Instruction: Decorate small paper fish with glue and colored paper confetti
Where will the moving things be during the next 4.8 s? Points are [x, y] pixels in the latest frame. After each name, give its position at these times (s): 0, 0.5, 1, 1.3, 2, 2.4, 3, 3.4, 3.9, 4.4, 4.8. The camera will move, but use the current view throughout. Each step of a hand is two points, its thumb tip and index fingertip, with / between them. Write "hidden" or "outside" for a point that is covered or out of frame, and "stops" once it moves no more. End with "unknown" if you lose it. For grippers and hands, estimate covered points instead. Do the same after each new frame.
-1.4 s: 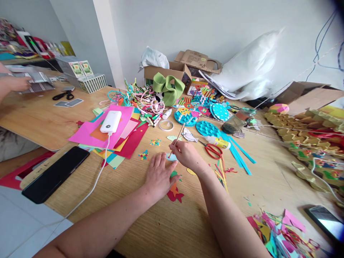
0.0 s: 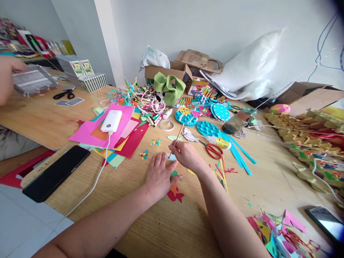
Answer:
thin wooden stick: [176, 140] [176, 141] [178, 141] [181, 139] [179, 140] [183, 138] [181, 138] [183, 136] [169, 147] [178, 139] [168, 148]
right hand: [171, 146]/[170, 151] [170, 146]/[170, 152] [172, 146]/[172, 152] [173, 144]/[174, 151] [173, 144]/[174, 150] [174, 142]/[174, 149] [173, 143]/[173, 150] [171, 139]/[171, 146] [158, 149]/[154, 152] [167, 140]/[163, 149] [157, 150]/[153, 155]

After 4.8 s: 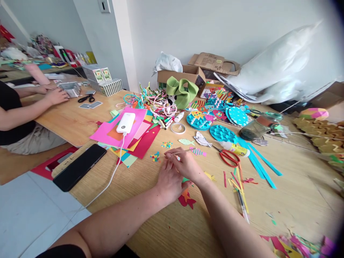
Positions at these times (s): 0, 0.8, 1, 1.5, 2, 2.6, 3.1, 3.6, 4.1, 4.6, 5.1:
thin wooden stick: [180, 151] [188, 142] [182, 130] [168, 136] [171, 137] [168, 140] [179, 136] [169, 141] stops
right hand: [169, 153]/[165, 157] [174, 143]/[171, 149] [171, 133]/[171, 142] [161, 141]/[164, 149] [164, 141]/[167, 150] [163, 144]/[165, 152] [170, 141]/[171, 149] [163, 146]/[164, 153] stops

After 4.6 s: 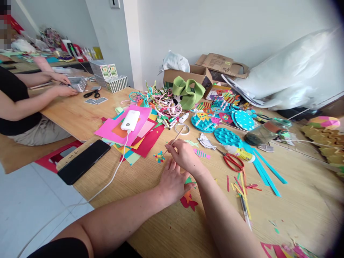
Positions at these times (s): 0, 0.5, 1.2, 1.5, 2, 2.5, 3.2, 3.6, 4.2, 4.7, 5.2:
thin wooden stick: [173, 142] [173, 142] [169, 139] [185, 133] [200, 144] [196, 146] [196, 147] [196, 146] stops
right hand: [167, 146]/[168, 152] [167, 145]/[167, 151] [162, 144]/[164, 151] [176, 136]/[175, 143] [194, 145]/[194, 154] stops

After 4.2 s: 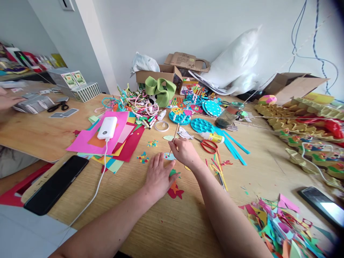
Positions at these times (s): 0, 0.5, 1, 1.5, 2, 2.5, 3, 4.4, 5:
thin wooden stick: [174, 140] [175, 139] [176, 138] [180, 136] [159, 146] [157, 147] [181, 134] [151, 139] [160, 135]
right hand: [170, 142]/[172, 150] [171, 142]/[172, 149] [171, 141]/[173, 149] [172, 137]/[172, 145] [153, 149]/[152, 153] [152, 150]/[151, 155] [176, 137]/[175, 144] [146, 145]/[149, 152] [154, 140]/[155, 147]

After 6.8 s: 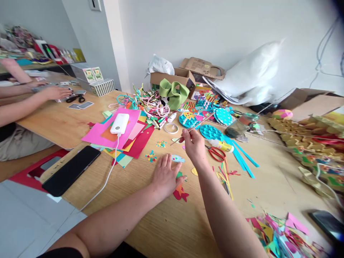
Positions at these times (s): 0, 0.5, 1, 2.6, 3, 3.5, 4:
thin wooden stick: [188, 133] [190, 146] [188, 144] [157, 135] [176, 132] [210, 146] [199, 214]
left hand: [185, 177]/[181, 163] [183, 176]/[181, 163] [185, 177]/[180, 163] [179, 170]/[180, 163] [184, 177]/[179, 165] stops
right hand: [184, 130]/[182, 138] [185, 146]/[184, 153] [183, 145]/[183, 152] [153, 140]/[154, 146] [171, 132]/[170, 139] [202, 146]/[199, 151] [223, 183]/[209, 171]

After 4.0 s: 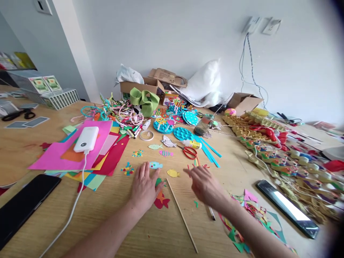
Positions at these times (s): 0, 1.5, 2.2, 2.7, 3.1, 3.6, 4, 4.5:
yellow-labeled glue bottle: [193, 144] [185, 154] [191, 151] [192, 151] [195, 150] [194, 153] [179, 166] [174, 171]
left hand: [162, 181]/[159, 169] [161, 179]/[159, 169] [161, 179]/[161, 168] [174, 162]/[170, 154] [175, 157]/[171, 156] [163, 154]/[165, 151] [159, 178]/[157, 168] [163, 180]/[159, 170]
right hand: [195, 179]/[183, 170] [191, 161]/[186, 151] [195, 157]/[192, 150] [195, 156]/[192, 150] [197, 156]/[195, 149] [197, 160]/[193, 151] [182, 172]/[178, 163] [180, 175]/[175, 167]

